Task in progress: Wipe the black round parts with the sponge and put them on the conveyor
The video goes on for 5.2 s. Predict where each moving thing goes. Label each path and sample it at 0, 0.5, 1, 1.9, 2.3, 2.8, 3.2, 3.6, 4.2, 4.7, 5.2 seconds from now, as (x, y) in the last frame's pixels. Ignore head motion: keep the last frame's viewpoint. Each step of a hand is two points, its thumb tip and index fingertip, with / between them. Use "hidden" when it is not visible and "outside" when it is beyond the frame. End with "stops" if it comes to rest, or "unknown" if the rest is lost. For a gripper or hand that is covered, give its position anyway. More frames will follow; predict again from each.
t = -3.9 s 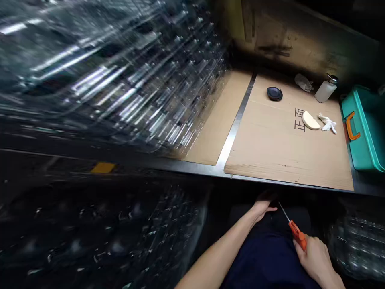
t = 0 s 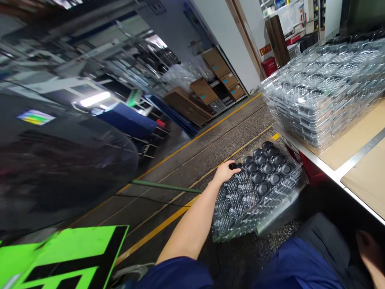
black round part: (233, 166) (238, 176) (241, 176) hidden hidden hidden hidden hidden hidden hidden hidden
left hand: (239, 170)/(234, 162) (245, 180)/(242, 171) (244, 179)/(242, 171) (251, 205)/(252, 190) (315, 196)/(322, 183) outside outside unknown
right hand: (358, 233)/(355, 233) (357, 233)/(356, 232) (357, 233)/(355, 233) (355, 235)/(348, 232) (379, 268)/(370, 256) outside outside outside unknown

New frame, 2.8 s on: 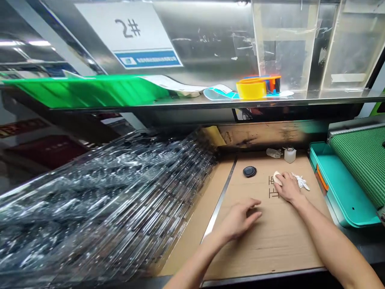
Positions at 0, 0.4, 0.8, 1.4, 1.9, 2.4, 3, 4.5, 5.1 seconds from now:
black round part: hidden hidden hidden (324, 148) (269, 185) (264, 183) (267, 182) (268, 182) (271, 180)
cream half-round sponge: (278, 178) (276, 184) (272, 184) (275, 182) (278, 179) (267, 186) (265, 190) (278, 181) (273, 189)
left hand: (261, 211)/(263, 203) (256, 175)/(252, 161) (327, 148)/(322, 141) (335, 152)/(328, 148) (274, 180)/(273, 179) (262, 172)/(267, 175) (264, 175)/(273, 175) (263, 173)/(272, 174) (268, 174)/(276, 176)
right hand: (276, 183)/(277, 179) (272, 191)/(275, 184) (267, 191)/(271, 187) unknown

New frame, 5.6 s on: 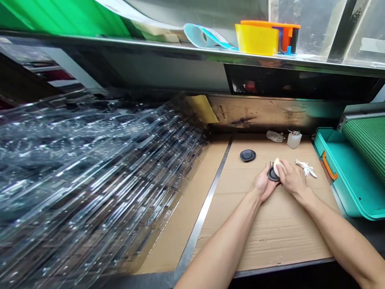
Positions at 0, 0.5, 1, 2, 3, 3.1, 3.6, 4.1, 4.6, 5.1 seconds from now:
black round part: (273, 173) (272, 174) (270, 173) (274, 173) (275, 174) (274, 172) (273, 170) (277, 172) (276, 172) (267, 165)
cream half-round sponge: (277, 167) (274, 170) (273, 171) (280, 182) (287, 163) (289, 164) (287, 168) (286, 168) (287, 167) (289, 171)
left hand: (269, 164)/(279, 164) (270, 163)/(281, 162) (269, 163)/(280, 161) (271, 163)/(280, 165) (269, 164)/(279, 164) (268, 163)/(277, 164) (273, 166)/(276, 159) (287, 179)/(272, 152) (286, 177)/(272, 152) (266, 159)/(268, 157)
right hand: (278, 168)/(279, 162) (277, 168)/(280, 158) (275, 170)/(280, 160) (279, 177)/(276, 177) (287, 161)/(289, 156) (291, 160)/(292, 157) (289, 164)/(289, 164) (288, 164)/(289, 164) (288, 164)/(288, 164) (305, 168)/(306, 167)

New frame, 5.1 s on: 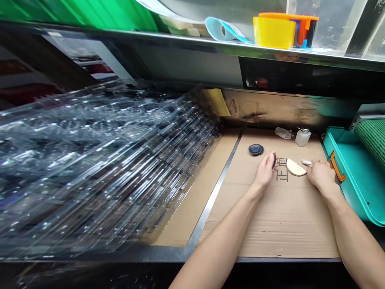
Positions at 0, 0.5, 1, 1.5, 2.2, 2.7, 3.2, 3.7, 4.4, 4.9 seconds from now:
black round part: (274, 160) (280, 172) (283, 171) (285, 171) (286, 172) (285, 172) (279, 168) (276, 160) (278, 161) (269, 165)
cream half-round sponge: (295, 168) (295, 168) (295, 168) (295, 168) (295, 168) (295, 168) (295, 168) (291, 166) (289, 172) (284, 171)
small white cloth: (308, 164) (286, 167) (290, 164) (293, 163) (293, 166) (292, 167) (307, 162) (312, 173) stops
left hand: (273, 153)/(276, 153) (279, 159)/(288, 164) (281, 158)/(292, 164) (282, 158)/(292, 167) (282, 157)/(292, 170) (291, 168)/(292, 169) (275, 154)/(286, 164) (276, 156)/(272, 151) (290, 170)/(270, 145) (276, 165)/(272, 165)
right hand: (312, 166)/(312, 165) (285, 167)/(284, 165) (286, 167)/(285, 168) (293, 164)/(293, 166) (291, 162)/(290, 164) (289, 165)/(288, 169) (302, 158)/(300, 162) (289, 171)/(288, 166) (283, 176)/(282, 172) (283, 176)/(280, 169)

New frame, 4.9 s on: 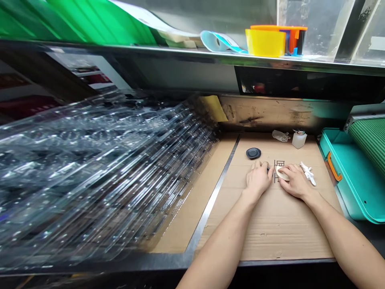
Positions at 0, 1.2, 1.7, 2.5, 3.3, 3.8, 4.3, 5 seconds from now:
black round part: (253, 153) (257, 154) (270, 161) (246, 186) (223, 229) (261, 189) (261, 189) (259, 197)
black round part: (267, 167) (254, 152) (265, 165) (250, 180) (226, 216) (260, 184) (260, 184) (276, 165)
small white cloth: (308, 173) (308, 173) (308, 173) (308, 173) (308, 173) (308, 173) (308, 173) (303, 159)
left hand: (273, 167)/(269, 167) (259, 161)/(257, 148) (264, 155)/(267, 152) (254, 181)/(255, 161) (240, 230)/(223, 182) (268, 193)/(255, 175) (268, 194)/(257, 183) (278, 153)/(278, 163)
right hand: (281, 178)/(278, 171) (280, 179)/(278, 174) (280, 179)/(278, 174) (283, 176)/(282, 170) (282, 175)/(281, 169) (280, 176)/(279, 170) (279, 176)/(279, 171) (301, 159)/(299, 161)

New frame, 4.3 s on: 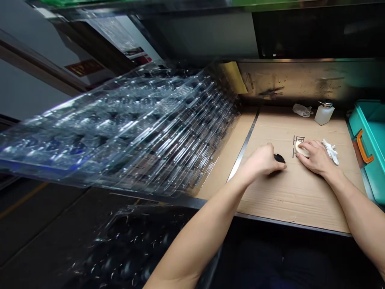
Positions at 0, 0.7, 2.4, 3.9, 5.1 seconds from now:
black round part: (280, 161) (274, 170) stops
black round part: (279, 158) (296, 140) hidden (293, 144) (276, 166)
small white cloth: (331, 152) (327, 136) (308, 149) (325, 140) (324, 144)
left hand: (285, 168)/(275, 156) (300, 125)/(299, 138) unknown
right hand: (298, 153)/(298, 148) (324, 137)/(321, 139) (304, 147)/(301, 149) (322, 140)/(318, 144) (322, 144)/(320, 144)

